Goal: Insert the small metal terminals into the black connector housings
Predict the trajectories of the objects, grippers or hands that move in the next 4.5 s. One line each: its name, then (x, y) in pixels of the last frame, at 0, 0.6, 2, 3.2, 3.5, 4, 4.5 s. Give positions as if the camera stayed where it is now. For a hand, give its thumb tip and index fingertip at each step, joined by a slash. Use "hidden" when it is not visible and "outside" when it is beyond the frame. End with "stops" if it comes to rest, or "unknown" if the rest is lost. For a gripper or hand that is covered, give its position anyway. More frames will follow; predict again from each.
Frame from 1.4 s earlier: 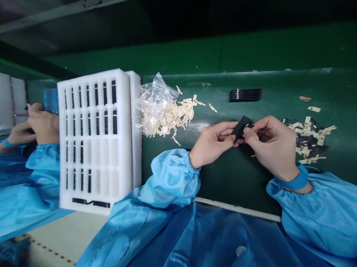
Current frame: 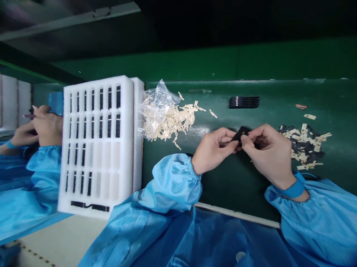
flat black plastic housing: (240, 134) (237, 133) (240, 137) (237, 139) (240, 135) (243, 136) (242, 142)
left hand: (246, 144)/(238, 141) (246, 140)/(236, 138) (246, 146)/(239, 140) (238, 143)/(240, 136) (247, 141)/(240, 138) (249, 143)/(241, 141) (246, 145)/(246, 150)
right hand: (242, 138)/(248, 142) (255, 135)/(261, 122) (248, 139)/(252, 144) (249, 136)/(252, 138) (261, 129)/(262, 127) (250, 133)/(254, 136) (252, 141)/(251, 142)

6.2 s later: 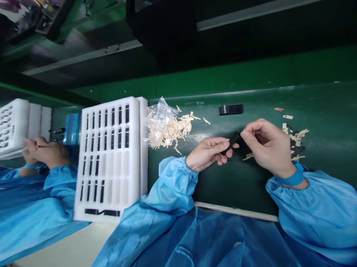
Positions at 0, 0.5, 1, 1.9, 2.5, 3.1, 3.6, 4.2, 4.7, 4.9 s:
flat black plastic housing: (231, 142) (234, 143) (238, 150) (238, 152) (230, 138) (222, 139) (227, 136) (276, 59) stops
flat black plastic housing: hidden hidden hidden hidden hidden hidden hidden (230, 114) (228, 120) (223, 124)
left hand: (232, 144)/(237, 147) (233, 145)/(239, 147) (232, 148)/(239, 151) (230, 151)/(235, 156) (229, 140)/(233, 143) (228, 141)/(234, 141) (226, 135)/(231, 140) (229, 117)/(227, 112) (224, 124)/(222, 122) (222, 129)/(223, 126)
right hand: (243, 133)/(244, 136) (242, 131)/(244, 135) (245, 127)/(249, 130) (240, 144)/(231, 147) (245, 130)/(233, 130) (239, 134)/(233, 133) (245, 127)/(248, 128) (250, 131)/(250, 130) (246, 135)/(245, 136) (251, 130)/(250, 130)

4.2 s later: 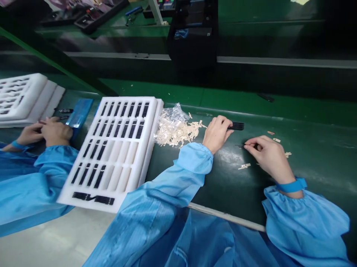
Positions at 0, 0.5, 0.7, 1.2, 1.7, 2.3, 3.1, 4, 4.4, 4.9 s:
flat black plastic housing: (233, 128) (231, 133) (226, 135) (224, 137) (225, 141) (221, 139) (208, 129) (225, 145) (203, 128) (218, 136)
small black and gold terminal strip: (240, 147) (240, 147) (240, 147) (238, 145) (237, 144) (229, 147) (231, 143) (230, 150) (212, 127) (229, 141)
left hand: (231, 131)/(231, 127) (228, 135)/(226, 134) (226, 139)/(225, 137) (223, 141)/(227, 141) (235, 145)/(231, 147) (227, 144)/(224, 146) (210, 133)/(206, 139) (227, 149)/(228, 148) (214, 128)/(212, 130) (226, 137)/(223, 140)
right hand: (247, 145)/(247, 144) (244, 148)/(242, 149) (248, 145)/(247, 145) (243, 147)/(242, 150) (240, 142)/(239, 145) (231, 149)/(231, 151) (234, 147)/(233, 149) (233, 148)/(232, 150) (236, 145)/(232, 145) (250, 138)/(247, 143)

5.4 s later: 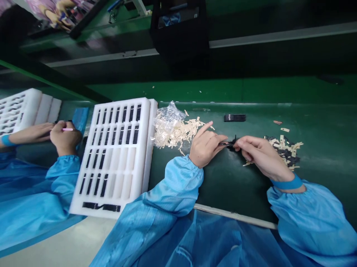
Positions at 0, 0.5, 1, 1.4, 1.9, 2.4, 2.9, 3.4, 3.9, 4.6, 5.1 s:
flat black plastic housing: (224, 143) (225, 144) (226, 136) (233, 140) (233, 140) (233, 141) (234, 140) (234, 141) stops
small black and gold terminal strip: (233, 143) (234, 146) (244, 137) (240, 141) (240, 141) (239, 141) (239, 141) (239, 142) hidden hidden hidden
left hand: (228, 145)/(226, 139) (230, 147)/(228, 143) (229, 143)/(229, 136) (233, 146)/(235, 143) (235, 146)/(237, 144) (235, 147)/(238, 143) (234, 147)/(238, 144) (235, 147)/(237, 145) (237, 147)/(232, 147) (233, 138)/(230, 145) (231, 148)/(232, 141)
right hand: (237, 140)/(236, 150) (235, 143)/(239, 151) (239, 140)/(241, 142) (236, 143)/(239, 144) (236, 143)/(240, 144) (236, 144)/(240, 143) (236, 143)/(240, 144) (236, 144)/(239, 144) (239, 144)/(241, 147) (251, 138)/(252, 137) (238, 142)/(238, 142)

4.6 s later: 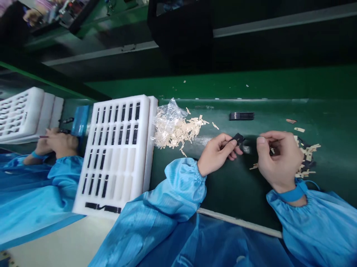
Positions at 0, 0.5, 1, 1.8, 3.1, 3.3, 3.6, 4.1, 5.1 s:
flat black plastic housing: (236, 141) (236, 143) (239, 145) (240, 144) (241, 148) (242, 148) (240, 147) (244, 149) (243, 155)
left hand: (240, 140)/(235, 146) (237, 149)/(238, 142) (240, 151)/(238, 144) (236, 147)/(241, 140) (242, 149)/(241, 143) (242, 149)/(243, 144) (240, 147)/(242, 143) (240, 148)/(243, 144) (241, 152)/(243, 149)
right hand: (260, 139)/(261, 138) (244, 143)/(244, 144) (246, 145)/(249, 148) (245, 144)/(249, 144) (247, 145)/(249, 145) (247, 147)/(249, 146) (245, 146)/(248, 145) (254, 140)/(256, 143) (250, 146)/(242, 145)

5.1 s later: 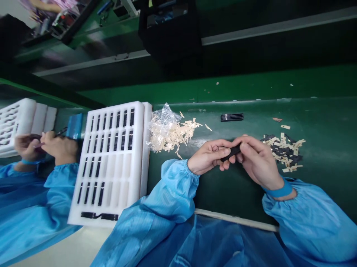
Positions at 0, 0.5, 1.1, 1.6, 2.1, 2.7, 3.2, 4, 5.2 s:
flat black plastic housing: (231, 153) (233, 148) (226, 147) (274, 94) stops
flat black plastic housing: hidden hidden hidden (232, 120) (236, 120) (231, 137) (217, 132) (219, 135) (220, 138)
left hand: (231, 151)/(235, 148) (232, 147)/(234, 144) (234, 145)/(232, 141) (229, 130)/(229, 124) (232, 121)/(230, 121) (228, 141)/(232, 134) (222, 136)/(223, 132) (224, 138)/(225, 135) (230, 138)/(228, 148)
right hand: (239, 145)/(233, 145) (238, 144)/(230, 139) (235, 143)/(238, 144) (270, 121)/(267, 118) (259, 152)/(259, 153) (252, 151)/(254, 151) (239, 142)/(232, 139) (237, 144)/(236, 144) (238, 152)/(232, 150)

